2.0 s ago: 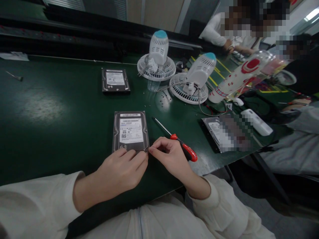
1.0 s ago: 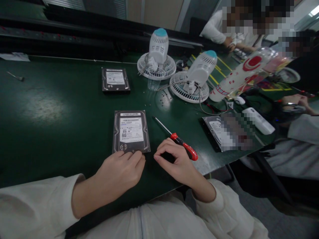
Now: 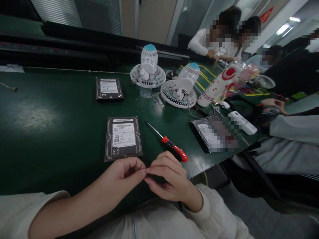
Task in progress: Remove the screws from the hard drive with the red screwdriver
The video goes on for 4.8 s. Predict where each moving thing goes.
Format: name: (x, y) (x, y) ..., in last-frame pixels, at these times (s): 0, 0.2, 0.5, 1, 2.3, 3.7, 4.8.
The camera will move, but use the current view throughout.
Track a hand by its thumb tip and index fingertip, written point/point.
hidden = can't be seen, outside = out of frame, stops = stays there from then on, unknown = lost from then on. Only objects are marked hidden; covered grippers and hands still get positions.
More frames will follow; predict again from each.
tiny screw: (146, 171) (145, 168) (144, 164) hidden (141, 153) stops
left hand: (148, 169)/(143, 179) (150, 165)/(144, 175) (144, 162)/(143, 171) (140, 171)/(142, 158) (135, 170)/(139, 155) (137, 172)/(140, 156) (134, 172)/(141, 158)
right hand: (146, 177)/(146, 174) (148, 173)/(146, 173) (148, 167)/(145, 168) (145, 151)/(145, 155) (139, 154)/(142, 158) stops

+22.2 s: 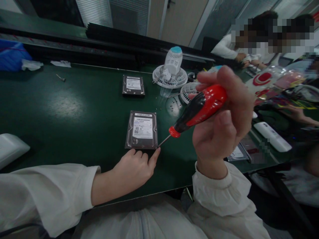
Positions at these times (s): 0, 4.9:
right hand: (219, 122)/(229, 72) (207, 130)/(239, 75)

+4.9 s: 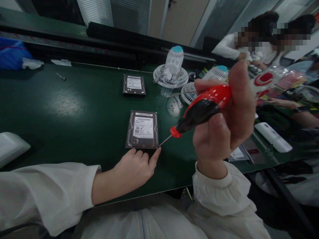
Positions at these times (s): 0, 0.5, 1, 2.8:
right hand: (209, 130)/(243, 74) (203, 128)/(238, 79) (214, 133)/(244, 73) (214, 125)/(229, 85)

